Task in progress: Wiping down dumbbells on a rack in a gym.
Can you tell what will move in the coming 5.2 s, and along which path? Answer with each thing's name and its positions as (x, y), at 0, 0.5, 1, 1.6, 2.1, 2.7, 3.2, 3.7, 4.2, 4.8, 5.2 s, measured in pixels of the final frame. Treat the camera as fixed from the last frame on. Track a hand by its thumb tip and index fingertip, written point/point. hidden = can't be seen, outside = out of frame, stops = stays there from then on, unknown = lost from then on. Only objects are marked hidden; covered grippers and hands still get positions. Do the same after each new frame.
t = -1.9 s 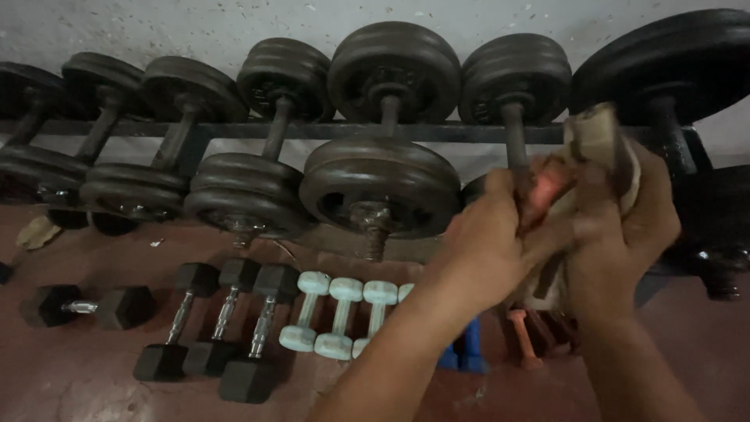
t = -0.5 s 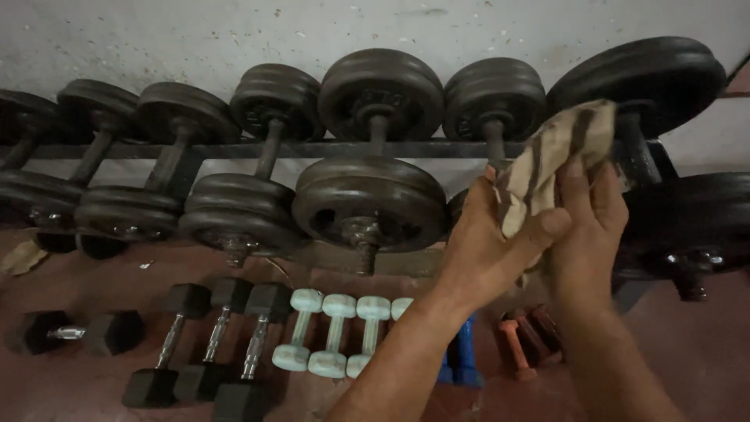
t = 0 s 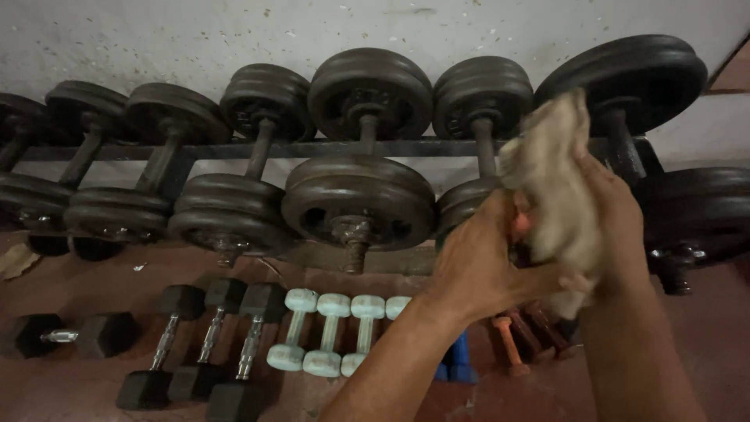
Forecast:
beige cloth with brown stripes: (557, 193) (499, 214) (493, 195) (594, 179) (532, 192) (578, 204) (573, 206) (519, 231) (544, 195) (515, 207) (529, 226)
small orange dumbbell: (519, 217) (464, 180) (420, 167) (450, 173) (499, 176) (509, 200) (525, 204) (495, 189) (505, 167) (516, 143) (494, 220)
left hand: (592, 281)/(534, 200) (469, 184)/(455, 166) (425, 154)/(432, 132) (437, 156)/(446, 132) (487, 197)/(497, 180) (524, 193)/(523, 172) (567, 235)/(529, 164) (485, 187)/(526, 188) (550, 253)/(544, 217) (509, 216)/(525, 203) (492, 212)/(511, 202)
right hand: (581, 154)/(550, 147) (512, 202)/(499, 177) (492, 201)/(503, 151) (566, 189)/(593, 161) (523, 206)/(533, 151) (565, 180)/(541, 145) (573, 164)/(533, 132) (525, 193)/(510, 148) (590, 157)/(604, 125) (539, 171)/(572, 126) (537, 186)/(545, 131)

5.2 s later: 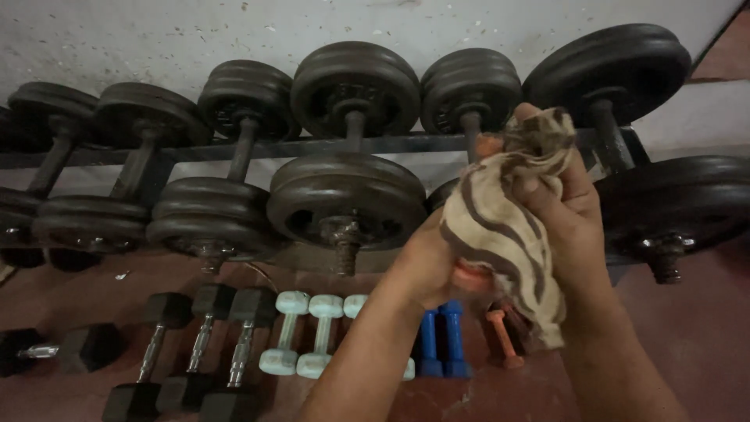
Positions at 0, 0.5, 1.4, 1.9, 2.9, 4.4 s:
beige cloth with brown stripes: (516, 217) (510, 225) (488, 207) (447, 240) (478, 303) (494, 363)
small orange dumbbell: (480, 211) (475, 214) (439, 199) hidden hidden hidden
left hand: (478, 203)/(498, 193) (483, 198)/(503, 198) (460, 207)/(457, 171) (429, 252)/(448, 227) (471, 319)/(477, 304) (481, 345)/(476, 337)
right hand: (523, 175)/(530, 118) (510, 181)/(514, 122) (494, 187)/(495, 142) (453, 222)/(448, 188) (489, 298)/(493, 271) (508, 348)/(504, 345)

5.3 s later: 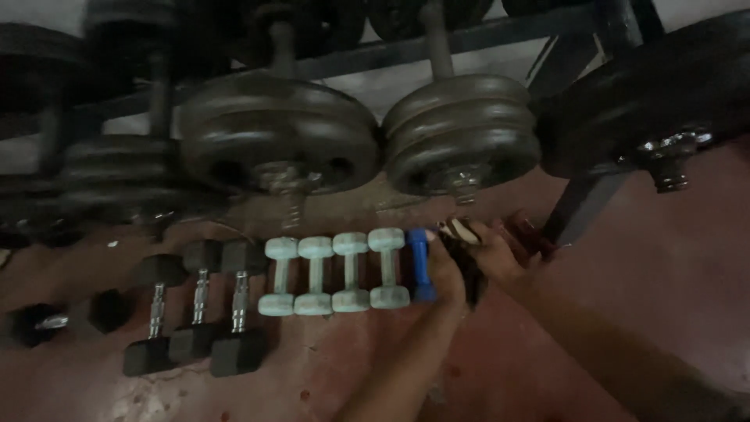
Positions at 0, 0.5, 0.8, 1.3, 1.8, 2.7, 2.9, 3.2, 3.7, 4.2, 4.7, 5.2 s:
beige cloth with brown stripes: (465, 252) (425, 258) (469, 172) (444, 105) (461, 106) (455, 122) (510, 57) (549, 95) (543, 58) (506, 154) (451, 180) (433, 173)
small orange dumbbell: hidden (417, 218) (481, 76) (453, 13) outside (439, 46) (450, 84) (466, 141) (452, 78) (449, 146) (463, 59) (449, 56)
left hand: (435, 235)/(456, 232) (427, 246)/(422, 207) (415, 125)/(454, 89) (447, 112)/(459, 74) (357, 87)/(442, 55) (429, 125)/(455, 104) (472, 160)/(448, 137) (467, 163)/(449, 121) (434, 129)/(469, 104) (435, 141)/(469, 133) (445, 151)/(471, 133) (427, 134)/(445, 114)
right hand: (465, 244)/(457, 226) (441, 263)/(414, 241) (511, 149)/(505, 102) (488, 91)/(458, 9) (480, 7)/outside (503, 79)/outside (536, 19)/outside outside outside (494, 64)/outside (460, 98)/(464, 7) (496, 100)/(465, 84)

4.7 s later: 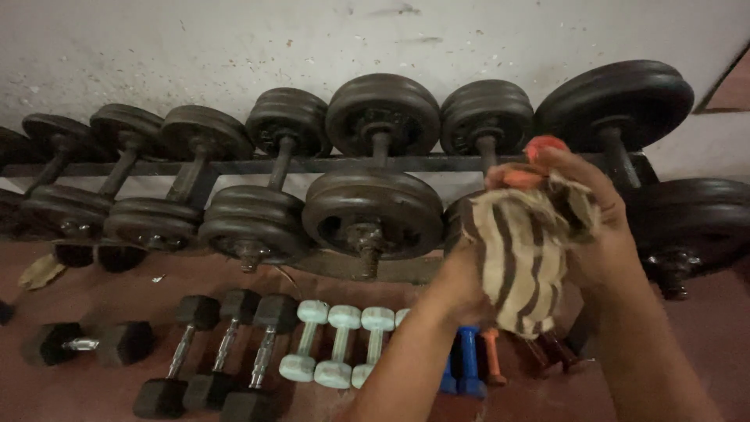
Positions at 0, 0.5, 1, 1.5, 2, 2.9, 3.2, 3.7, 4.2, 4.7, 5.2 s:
beige cloth with brown stripes: (525, 252) (505, 247) (497, 247) (481, 237) (487, 237) (443, 292) (506, 277) (501, 234) (533, 198) (483, 198) (498, 216)
small orange dumbbell: (533, 176) (520, 171) (468, 192) (468, 175) (469, 176) (438, 188) (452, 190) (507, 177) (478, 176) (444, 174) hidden
left hand: (506, 234)/(526, 223) (491, 220)/(505, 207) (448, 204)/(476, 193) (478, 217)/(478, 175) (475, 209)/(473, 176) (407, 163)/(444, 148) (424, 170)/(470, 158) (476, 211)/(495, 201) (515, 209)/(507, 190) (452, 197)/(460, 176) (476, 217)/(488, 201)
right hand: (535, 200)/(540, 150) (556, 204)/(533, 191) (505, 232)/(493, 154) (498, 202)/(498, 171) (509, 208)/(494, 204) (426, 293)/(441, 249) (490, 273)/(495, 239) (516, 199)/(532, 150) (561, 167)/(541, 156) (508, 186)/(510, 155) (526, 186)/(526, 170)

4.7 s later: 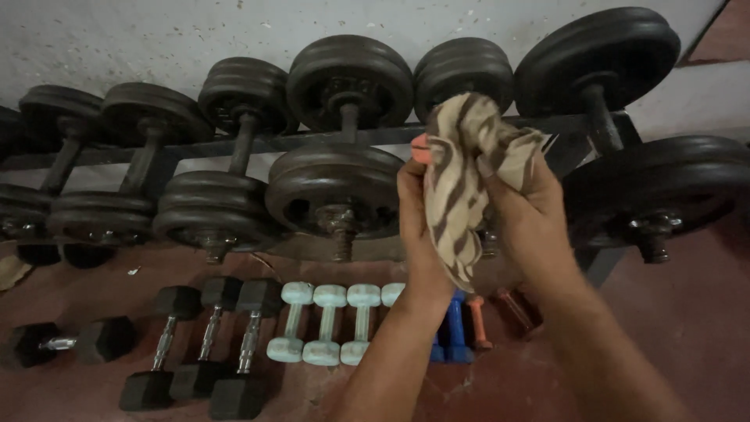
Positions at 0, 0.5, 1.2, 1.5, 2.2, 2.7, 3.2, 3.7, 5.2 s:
beige cloth with brown stripes: (469, 182) (485, 199) (491, 203) (506, 212) (520, 233) (540, 237) (574, 289) (553, 316) (527, 347)
small orange dumbbell: (427, 158) hidden hidden hidden (497, 211) (521, 239) (536, 287) (519, 304) hidden
left hand: (436, 182)/(444, 159) (463, 202)/(475, 184) (503, 224)/(502, 199) (507, 230)/(492, 195) (501, 218)/(495, 189) (525, 241)/(513, 215) (531, 295)/(539, 286) (526, 336)/(523, 344) (511, 338)/(490, 322)
right hand: (495, 168)/(495, 135) (512, 167)/(512, 150) (501, 153)/(490, 145) (505, 161)/(494, 153) (519, 200)/(502, 142) (549, 199)/(538, 190) (570, 264)/(564, 264) (551, 299)/(554, 300) (526, 321)/(530, 308)

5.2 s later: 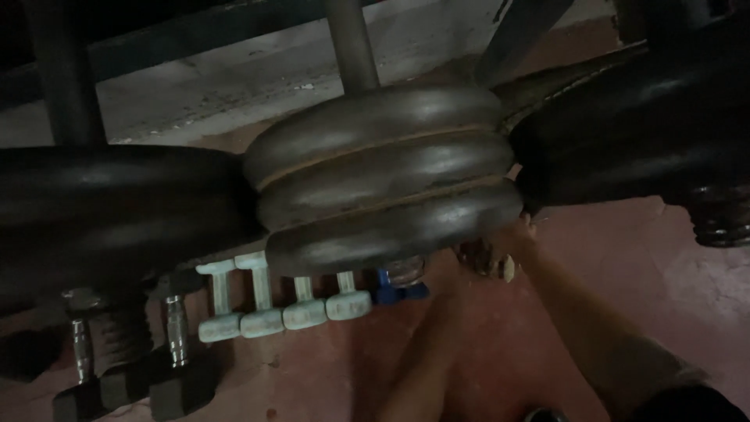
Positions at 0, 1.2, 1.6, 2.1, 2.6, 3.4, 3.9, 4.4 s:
beige cloth with brown stripes: (490, 260) (477, 254) (486, 271) (516, 266) (493, 256) (411, 171) (600, 10) (381, 227)
small dark red dumbbell: hidden (477, 214) (471, 235) (508, 251) hidden hidden hidden hidden
left hand: (472, 263)/(448, 246) (455, 215)/(449, 198) (464, 223)/(465, 200) (476, 231)/(477, 176) (429, 166)/(444, 82) (380, 157)/(433, 96) (450, 225)/(436, 71) outside/(190, 69)
right hand: (490, 232)/(496, 215) (490, 225)/(474, 206) (479, 246)/(473, 227) (525, 234)/(503, 222) (501, 193)/(472, 164) (515, 82)/outside (602, 33)/outside unknown

